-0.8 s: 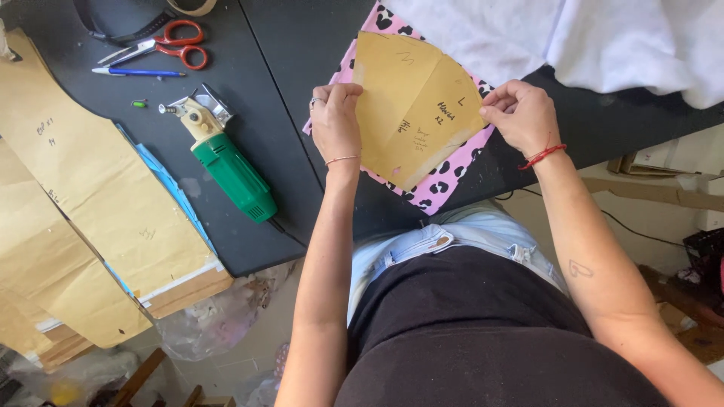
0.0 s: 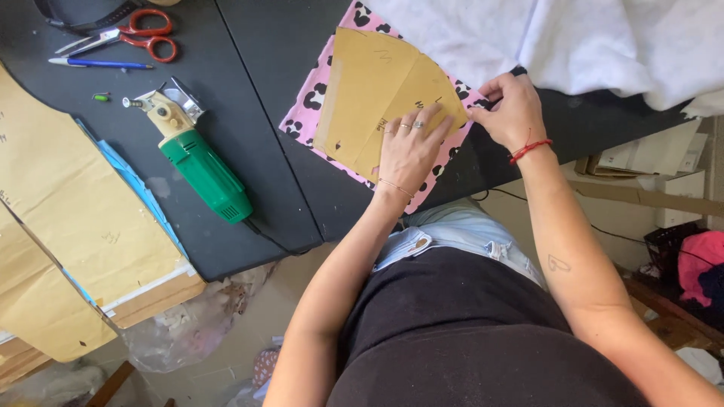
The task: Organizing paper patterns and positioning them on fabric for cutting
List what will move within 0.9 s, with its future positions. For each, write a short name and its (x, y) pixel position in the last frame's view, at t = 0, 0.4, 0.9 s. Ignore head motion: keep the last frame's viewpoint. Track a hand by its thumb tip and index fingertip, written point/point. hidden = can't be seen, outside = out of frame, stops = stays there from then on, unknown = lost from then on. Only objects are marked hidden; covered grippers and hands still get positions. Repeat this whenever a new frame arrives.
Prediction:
right hand: (470, 113)/(481, 101) (468, 105)/(476, 99) (460, 97)/(467, 96)

